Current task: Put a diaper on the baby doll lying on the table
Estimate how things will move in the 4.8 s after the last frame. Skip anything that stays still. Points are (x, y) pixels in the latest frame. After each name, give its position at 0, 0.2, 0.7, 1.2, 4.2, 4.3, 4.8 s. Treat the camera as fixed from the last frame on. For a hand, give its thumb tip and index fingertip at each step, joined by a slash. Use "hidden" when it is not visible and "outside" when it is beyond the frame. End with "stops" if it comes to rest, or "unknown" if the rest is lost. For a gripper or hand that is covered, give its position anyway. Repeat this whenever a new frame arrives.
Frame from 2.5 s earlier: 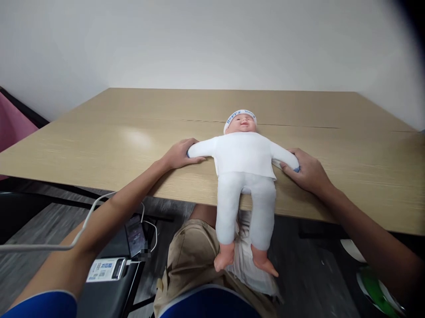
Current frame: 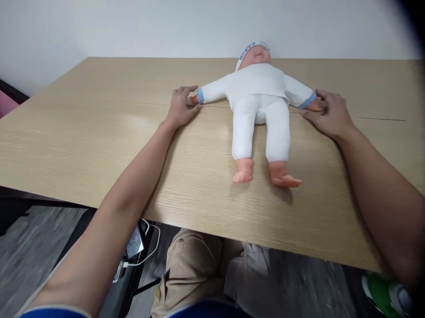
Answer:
left hand: (206, 106)/(199, 91) (213, 102)/(205, 89) (223, 295)/(225, 296) (223, 262)/(222, 265) (233, 259)/(232, 252) (232, 257)/(232, 253) (231, 257)/(233, 257)
right hand: (319, 124)/(310, 134) (321, 132)/(317, 133) (282, 294)/(280, 286) (277, 280)/(283, 292) outside outside outside

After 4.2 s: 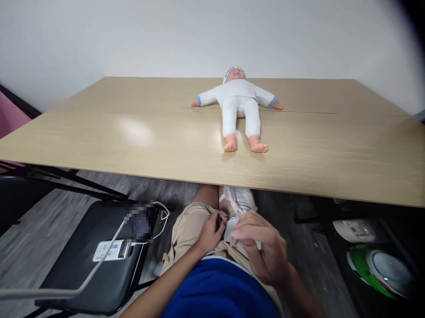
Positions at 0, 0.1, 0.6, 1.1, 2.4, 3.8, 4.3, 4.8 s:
white disposable diaper: (239, 207) (239, 207) (239, 207) (239, 207) (243, 220) (278, 244) (254, 163) (253, 158)
left hand: (228, 219)/(227, 217) (227, 218)/(227, 218) (226, 218)/(228, 221) (217, 203)/(212, 194) (240, 212)/(233, 212) (244, 268)/(237, 244) (243, 200)/(241, 200) (240, 202)/(238, 200)
right hand: (242, 235)/(231, 239) (239, 237)/(231, 237) (231, 255)/(224, 258) (274, 220)/(268, 228) (250, 214)/(250, 215) unknown

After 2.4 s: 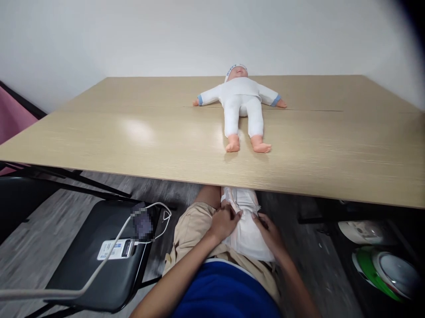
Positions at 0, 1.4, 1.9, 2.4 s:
white disposable diaper: (246, 223) (276, 254) (256, 173) (255, 167)
left hand: (242, 212)/(235, 212) (247, 273)/(240, 247) (246, 202)/(244, 201) (243, 204)/(240, 201)

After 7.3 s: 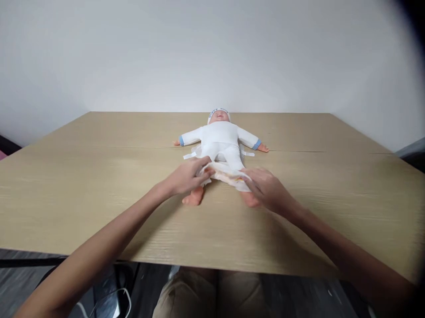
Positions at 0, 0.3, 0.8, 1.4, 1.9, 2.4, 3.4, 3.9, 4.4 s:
white disposable diaper: (222, 171) (220, 144) (218, 163) (218, 169) (218, 166) stops
left hand: (214, 171)/(209, 173) (214, 125)/(210, 134) (204, 142)/(200, 148) (242, 160)/(235, 150) (240, 164)/(234, 132) (192, 159)/(189, 159) (206, 145)/(203, 147) (213, 183)/(209, 189) (218, 184)/(207, 186)
right hand: (245, 178)/(238, 179) (234, 130)/(235, 138) (237, 150)/(240, 153) (250, 168)/(259, 172) (226, 144)/(233, 150) (229, 151)/(224, 149) (213, 146)/(216, 148) (220, 193)/(220, 194) (223, 185)/(227, 189)

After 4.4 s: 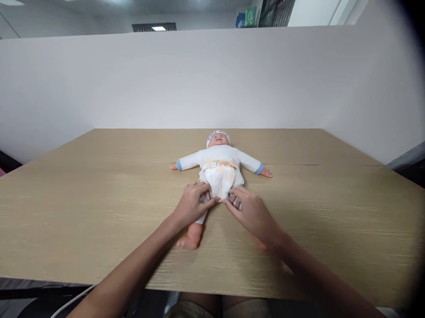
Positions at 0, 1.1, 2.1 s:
left hand: (221, 198)/(210, 201) (218, 192)/(217, 193) (193, 170)/(188, 161)
right hand: (226, 199)/(230, 203) (228, 194)/(231, 199) (250, 174)/(252, 165)

